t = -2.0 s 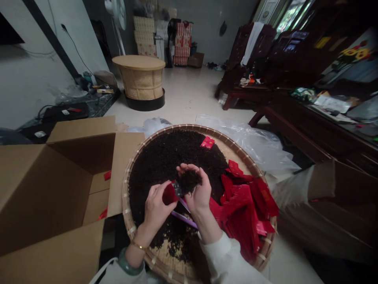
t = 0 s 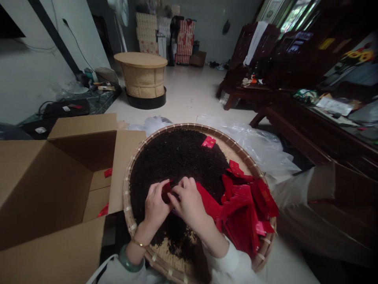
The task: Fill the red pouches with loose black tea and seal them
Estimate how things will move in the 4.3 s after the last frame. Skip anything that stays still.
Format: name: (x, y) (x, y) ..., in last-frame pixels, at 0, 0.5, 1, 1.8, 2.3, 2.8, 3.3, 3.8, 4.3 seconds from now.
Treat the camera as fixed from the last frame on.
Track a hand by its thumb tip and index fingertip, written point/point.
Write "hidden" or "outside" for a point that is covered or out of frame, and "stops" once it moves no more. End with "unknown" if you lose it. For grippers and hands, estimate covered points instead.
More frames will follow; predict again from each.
handful of loose black tea: hidden hidden hidden hidden hidden hidden hidden (189, 165) (197, 169)
left hand: (168, 194)/(168, 181) (172, 197)/(171, 183) (172, 196)/(170, 183) (178, 179)/(181, 182) (178, 176)/(181, 183) (179, 178)/(183, 183) (172, 175)/(180, 184) stops
right hand: (169, 194)/(169, 196) (179, 185)/(175, 192) (173, 193)/(174, 196) (183, 183)/(179, 185) (177, 183)/(178, 186) (174, 188)/(180, 195) (179, 175)/(178, 152) (186, 169)/(184, 164) (204, 161)/(199, 160)

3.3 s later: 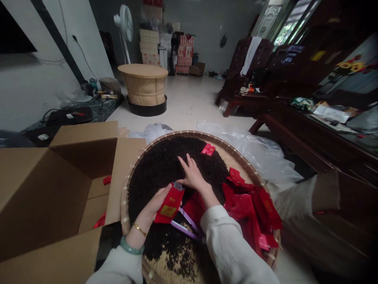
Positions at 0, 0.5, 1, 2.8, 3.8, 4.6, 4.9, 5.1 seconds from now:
handful of loose black tea: hidden (189, 173) (197, 177) hidden (197, 176) (176, 186) (173, 187) hidden
left hand: (171, 184)/(180, 193) (171, 183)/(179, 193) (170, 182)/(178, 193) (163, 185)/(176, 185) (164, 184)/(177, 186) (167, 188)/(177, 189) (169, 189)/(178, 186) (169, 190)/(180, 184)
right hand: (179, 183)/(178, 159) (186, 177)/(183, 172) (203, 169)/(199, 168) (187, 198)/(187, 174) (203, 171)/(195, 167) (185, 177)/(172, 177) (177, 191)/(171, 185) (177, 188)/(170, 180)

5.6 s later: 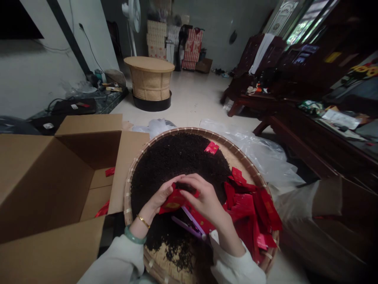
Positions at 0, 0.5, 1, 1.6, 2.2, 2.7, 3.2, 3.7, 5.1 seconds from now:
red tea pouch with gold label: (173, 200) (173, 201) (175, 201) (175, 205) (181, 190) (181, 190) (181, 191) (181, 191) (176, 199)
left hand: (172, 187)/(185, 177) (173, 188)/(185, 177) (178, 195)/(188, 184) (183, 195)/(186, 187) (188, 206)/(189, 187) (189, 206)/(185, 200) (188, 207)/(185, 204) (189, 207)/(186, 201) (179, 181)/(180, 189)
right hand: (182, 190)/(177, 183) (182, 191)/(182, 173) (187, 183)/(183, 186) (185, 182)/(182, 186) (188, 182)/(186, 186) (185, 187)/(181, 182) (186, 185)/(183, 188) (186, 184)/(185, 187) (183, 181)/(184, 187)

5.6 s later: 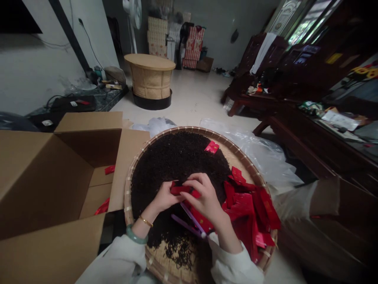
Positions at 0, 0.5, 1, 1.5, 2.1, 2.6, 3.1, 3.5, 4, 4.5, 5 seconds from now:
red tea pouch with gold label: (180, 190) (179, 193) (177, 197) (176, 205) (172, 191) (171, 190) (172, 190) (176, 201) (176, 204) stops
purple handheld heat sealer: (190, 221) (190, 221) (190, 221) (190, 221) (185, 222) (192, 213) (194, 213) (194, 194) (188, 191) stops
left hand: (187, 197)/(185, 192) (184, 199)/(188, 194) (185, 199)/(183, 196) (189, 209)/(186, 200) (183, 184)/(178, 180) (181, 182)/(179, 180) (183, 184)/(180, 181) (187, 203)/(187, 197) (187, 206)/(188, 197) (187, 206)/(186, 201) (187, 205)/(185, 202)
right hand: (183, 190)/(183, 185) (184, 194)/(183, 196) (180, 188)/(176, 189) (180, 183)/(180, 189) (188, 231)/(184, 206) (192, 213)/(191, 196) (199, 223)/(197, 203) (193, 202)/(191, 186) (186, 195)/(182, 187) (188, 194)/(184, 186) (189, 192)/(185, 186)

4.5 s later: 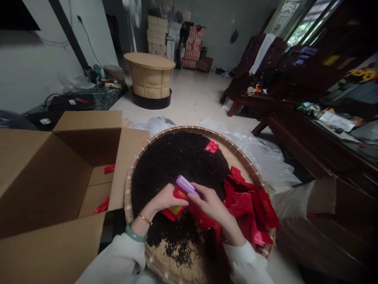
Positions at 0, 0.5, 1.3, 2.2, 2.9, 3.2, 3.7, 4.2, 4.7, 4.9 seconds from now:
red tea pouch with gold label: (176, 203) (176, 204) (173, 207) (187, 184) (187, 183) (184, 186) (178, 184) (180, 195) (176, 204) (176, 204)
purple handheld heat sealer: (189, 188) (189, 188) (187, 189) (203, 171) (205, 172) (203, 174) (202, 176) (205, 193) stops
left hand: (187, 205)/(186, 200) (188, 204)/(185, 201) (183, 184)/(182, 183) (185, 185)/(184, 182) (184, 184)/(184, 182) (185, 185)/(184, 180) (180, 178)/(178, 175) (183, 183)/(183, 178) (180, 183)/(180, 188) (182, 184)/(183, 187)
right hand: (188, 193)/(184, 185) (189, 191)/(185, 185) (186, 193)/(182, 187) (202, 175)/(201, 172) (203, 176)/(202, 173) (200, 178)/(198, 175) (198, 179)/(200, 174) (191, 180)/(189, 186) (186, 185)/(183, 189) (187, 185)/(184, 185)

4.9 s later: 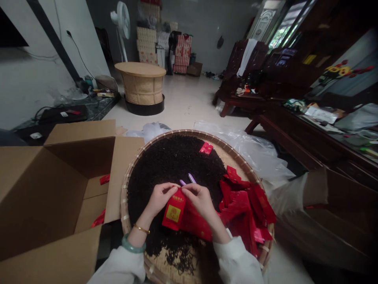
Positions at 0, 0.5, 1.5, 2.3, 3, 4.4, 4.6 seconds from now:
red tea pouch with gold label: (174, 209) (184, 180) (98, 192) stops
red tea pouch with gold label: hidden hidden (189, 213) (178, 199) (190, 212) (178, 196) (176, 194)
left hand: (178, 189)/(180, 191) (155, 175)/(163, 174) (170, 183)/(172, 181) (183, 196)/(189, 193) unknown
right hand: (183, 189)/(180, 189) (197, 177)/(195, 177) (192, 221)/(189, 216) (181, 192)/(184, 178) (197, 201)/(195, 206) (182, 186)/(171, 190) (181, 181)/(171, 186)

